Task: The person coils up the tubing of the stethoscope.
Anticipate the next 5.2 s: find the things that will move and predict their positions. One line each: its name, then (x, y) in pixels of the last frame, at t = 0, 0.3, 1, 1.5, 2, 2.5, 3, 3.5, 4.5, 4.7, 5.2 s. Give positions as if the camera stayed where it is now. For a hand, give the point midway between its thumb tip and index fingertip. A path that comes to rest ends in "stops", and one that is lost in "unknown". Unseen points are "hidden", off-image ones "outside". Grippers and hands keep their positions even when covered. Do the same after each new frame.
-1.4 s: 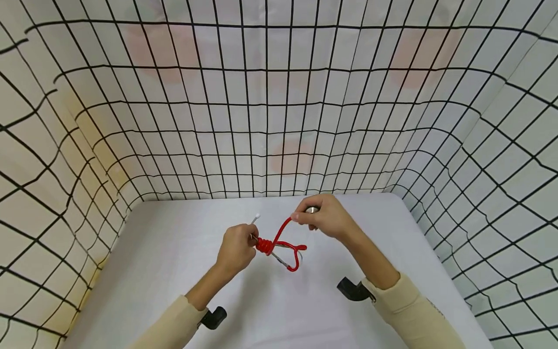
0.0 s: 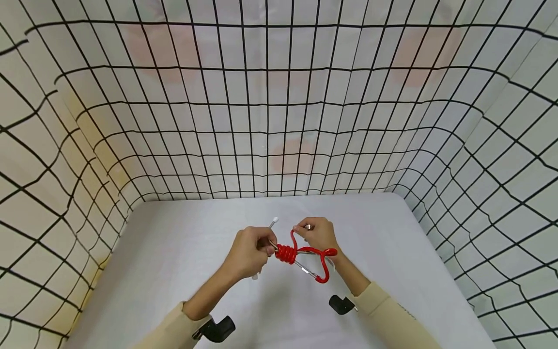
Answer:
red stethoscope: (299, 257) (286, 230) (270, 230) (274, 228) (274, 227) (277, 225) (279, 225) stops
left hand: (276, 247) (266, 229) (252, 229) (256, 229) (257, 228) (262, 227) stops
right hand: (298, 229) (286, 252) (283, 249) (296, 221) (292, 210) (294, 218) (293, 220) (299, 218) (299, 225) (299, 223) (305, 225)

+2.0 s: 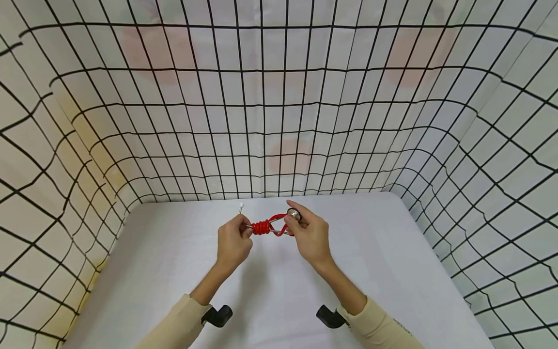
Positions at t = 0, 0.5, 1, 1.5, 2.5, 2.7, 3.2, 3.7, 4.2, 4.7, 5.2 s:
right hand: (289, 210) (292, 218) (290, 220) (296, 218) (297, 225) (296, 223) (302, 225) (302, 223) (296, 226) (297, 227) (300, 224)

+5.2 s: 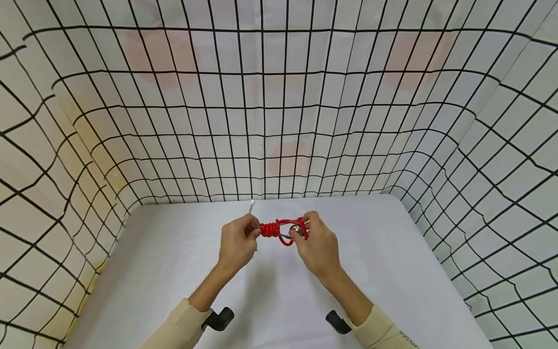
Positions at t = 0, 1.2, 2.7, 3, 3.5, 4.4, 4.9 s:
right hand: (301, 226) (300, 235) (299, 236) (297, 238) (301, 229) (305, 230) (307, 224)

